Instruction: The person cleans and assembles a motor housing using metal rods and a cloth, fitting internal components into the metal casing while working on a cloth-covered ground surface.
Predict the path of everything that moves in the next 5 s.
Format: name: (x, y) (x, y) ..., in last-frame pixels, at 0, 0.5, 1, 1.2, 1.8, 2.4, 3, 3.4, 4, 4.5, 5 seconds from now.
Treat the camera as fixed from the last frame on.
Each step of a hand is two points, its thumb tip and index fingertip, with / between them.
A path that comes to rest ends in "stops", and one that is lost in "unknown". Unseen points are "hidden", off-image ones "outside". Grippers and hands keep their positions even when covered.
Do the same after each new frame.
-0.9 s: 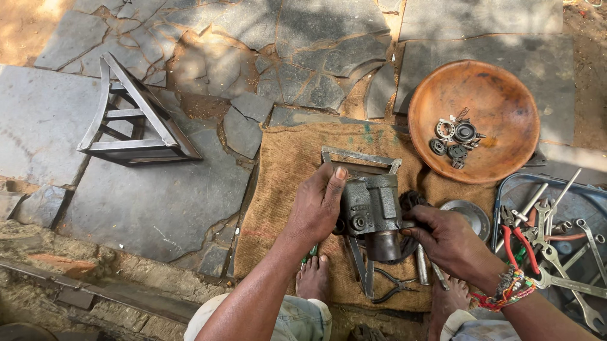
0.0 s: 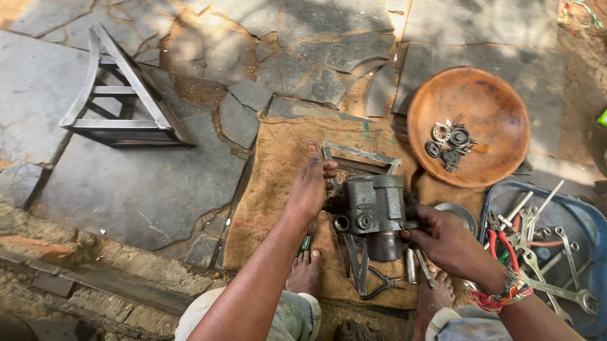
dark metal motor housing: (374, 212) (370, 210) (372, 211) (373, 210) (373, 211) (372, 213) (370, 215) (369, 213) (380, 200) (379, 205) (374, 208)
left hand: (311, 149)/(337, 168) (316, 155)/(339, 168) (316, 156)/(339, 168) (317, 156)/(340, 169) (320, 157)/(340, 169) (317, 157)/(339, 172) (321, 157)/(339, 171) (322, 159)/(338, 168) (324, 168)/(335, 146) (330, 177)/(339, 153) (320, 162)/(329, 145)
right hand: (404, 233)/(398, 216) (401, 233)/(395, 208) (400, 234)/(399, 198) (399, 234)/(399, 198) (399, 234)/(399, 203) (398, 235)/(405, 199) (417, 217)/(419, 189) (384, 211)/(392, 204) (379, 231)/(399, 187) (373, 240)/(402, 195) (376, 244)/(401, 193)

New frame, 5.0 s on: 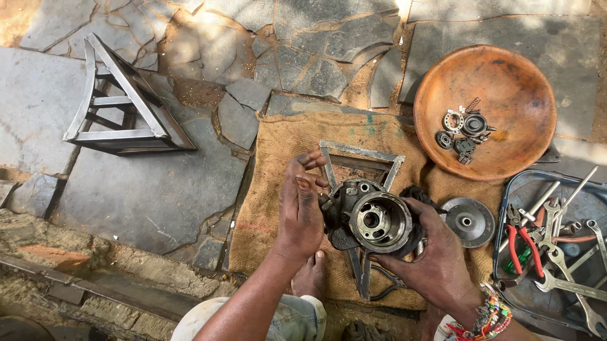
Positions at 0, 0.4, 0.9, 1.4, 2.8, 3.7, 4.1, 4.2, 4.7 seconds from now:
dark metal motor housing: (372, 218) (373, 218) (376, 221) (371, 220) (388, 220) (381, 214) (387, 222) (385, 221) (403, 225)
black cleaning cloth: (417, 196) (417, 196) (417, 196) (417, 196) (409, 205) (405, 209) (410, 225) (408, 229) (405, 253)
left hand: (303, 179)/(319, 153) (304, 178)/(319, 165) (337, 195)/(337, 178) (385, 271)/(351, 173) (399, 265)/(369, 178) (407, 260)/(383, 177) (406, 253)/(380, 187) (401, 246)/(380, 188) (393, 234)/(389, 193)
right hand: (375, 257)/(402, 201) (378, 258)/(404, 201) (379, 263)/(403, 201) (435, 260)/(448, 227) (410, 214)/(420, 202) (432, 241)/(409, 224) (441, 257)/(432, 244) (441, 249)/(415, 227) (406, 289)/(405, 281)

